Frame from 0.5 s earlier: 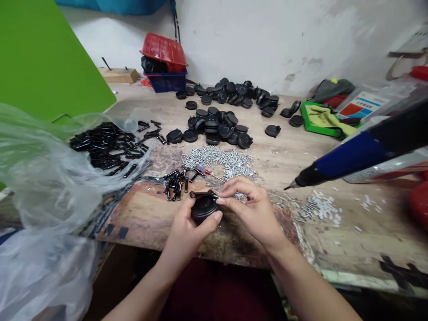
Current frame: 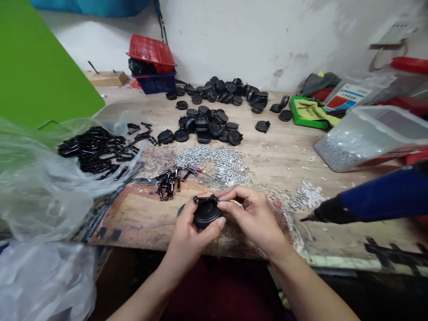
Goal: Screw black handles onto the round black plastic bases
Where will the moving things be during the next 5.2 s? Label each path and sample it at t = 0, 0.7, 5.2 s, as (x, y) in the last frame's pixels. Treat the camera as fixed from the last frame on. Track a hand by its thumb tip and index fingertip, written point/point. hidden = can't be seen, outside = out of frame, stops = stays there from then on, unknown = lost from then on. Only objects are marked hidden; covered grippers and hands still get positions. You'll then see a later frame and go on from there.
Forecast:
round black plastic base: (207, 213) (228, 222) (149, 214)
black handle: (205, 199) (224, 209) hidden
blue and black electric screwdriver: (385, 198) hidden (384, 142)
left hand: (222, 216)/(213, 197) (241, 224)/(235, 217) (182, 182)/(187, 186)

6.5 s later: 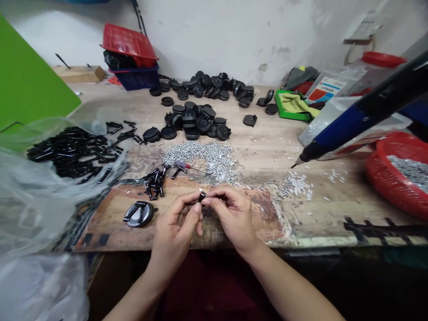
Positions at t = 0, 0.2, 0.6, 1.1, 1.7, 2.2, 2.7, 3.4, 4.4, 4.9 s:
round black plastic base: (179, 212) (179, 212) (179, 212) (179, 212) (181, 212) (182, 213) (182, 213) (190, 221) (202, 202) (214, 194)
black handle: (202, 196) (202, 199) (201, 207) (205, 219) (189, 213) (190, 212) (189, 212) (185, 212) (197, 196) (213, 194)
left hand: (201, 207)/(201, 197) (199, 210)/(200, 199) (197, 210)/(194, 209) (204, 224)/(209, 222) (176, 213)/(179, 210) (182, 216)/(188, 216) (179, 219)/(185, 222) (182, 221)/(187, 209) (195, 207)/(196, 198) (204, 180)/(204, 179)
right hand: (207, 198)/(207, 199) (208, 199)/(210, 199) (203, 201)/(206, 202) (209, 220)/(206, 218) (185, 219)/(188, 212) (190, 214)/(184, 210) (190, 214)/(185, 213) (179, 241)/(186, 205) (201, 207)/(199, 189) (221, 193)/(217, 180)

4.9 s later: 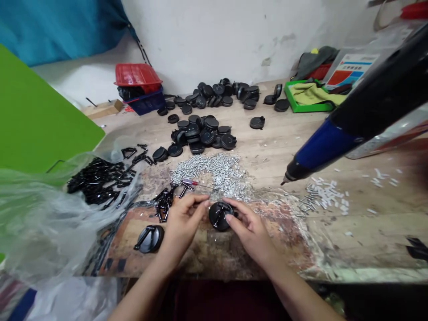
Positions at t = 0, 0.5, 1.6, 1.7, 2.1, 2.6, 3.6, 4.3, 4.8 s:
round black plastic base: (221, 216) (221, 219) (222, 217) (222, 216) (225, 216) (213, 232) (210, 242) (175, 226) (169, 224)
black handle: (219, 217) (220, 222) hidden hidden (224, 225) (215, 243) (212, 247) (175, 220) (170, 219)
left hand: (207, 202)/(208, 200) (204, 179)/(203, 184) (208, 183)/(210, 186) (211, 182)/(211, 185) (220, 204)/(221, 203) (207, 225)/(210, 226) (213, 261)/(211, 229) (182, 222)/(184, 213) (176, 222)/(179, 211)
right hand: (228, 215)/(223, 199) (227, 216)/(223, 204) (227, 216)/(225, 203) (227, 216)/(225, 203) (233, 214)/(238, 191) (224, 227)/(228, 197) (222, 235)/(221, 218) (200, 174)/(199, 174) (200, 173)/(196, 174)

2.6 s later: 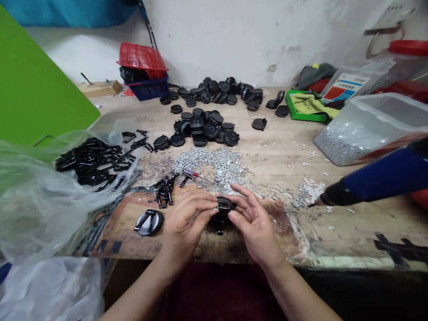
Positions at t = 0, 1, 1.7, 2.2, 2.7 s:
round black plastic base: (221, 214) (218, 222) (183, 208) (178, 207) (184, 213)
black handle: (221, 225) (217, 229) (179, 205) (174, 203) (178, 207)
left hand: (213, 209)/(218, 209) (217, 242)/(218, 212) (186, 206)/(188, 199) (180, 206)/(183, 196) (187, 211)/(190, 199)
right hand: (229, 211)/(233, 186) (226, 219)/(226, 204) (203, 165)/(202, 164) (204, 163)/(199, 165) (195, 198)/(193, 203)

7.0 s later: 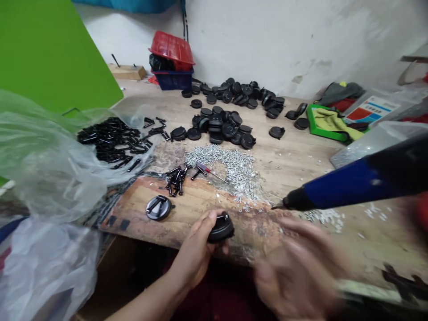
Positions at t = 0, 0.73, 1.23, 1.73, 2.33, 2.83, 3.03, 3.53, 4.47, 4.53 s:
round black plastic base: (158, 208) (149, 209) hidden hidden hidden hidden hidden hidden hidden hidden
round black plastic base: (220, 229) (125, 239) hidden hidden hidden hidden hidden hidden hidden hidden
round black plastic base: hidden hidden hidden hidden (176, 127) (163, 157) (176, 196) (196, 218) stops
round black plastic base: hidden hidden hidden hidden (189, 129) (194, 166) (210, 203) (217, 224) stops
left hand: (216, 214)/(226, 213) (120, 236)/(130, 226) unknown
right hand: (237, 244)/(252, 218) (153, 218)/(147, 211) unknown

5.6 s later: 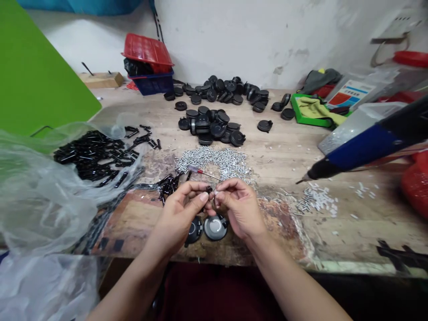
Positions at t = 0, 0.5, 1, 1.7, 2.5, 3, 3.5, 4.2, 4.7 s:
round black plastic base: (215, 227) (215, 227) (215, 227) (221, 226) (222, 222) (226, 231) (219, 235) (222, 215) (225, 201)
black handle: (209, 191) (220, 204) (221, 206) (233, 224) (237, 224) (222, 219) (220, 214) (216, 207) (225, 201)
left hand: (211, 196)/(208, 188) (216, 207)/(213, 202) (219, 213)/(221, 208) (223, 227)/(223, 226) (226, 236)/(231, 236) (219, 226)/(221, 216) (212, 231)/(217, 223) (214, 217)/(213, 208) (213, 169)/(214, 171)
right hand: (215, 193)/(222, 190) (223, 203)/(227, 203) (226, 205)/(224, 203) (227, 227)/(223, 218) (228, 224)/(224, 221) (219, 261)/(231, 212) (211, 257)/(216, 219) (221, 223)/(219, 202) (233, 203)/(229, 189)

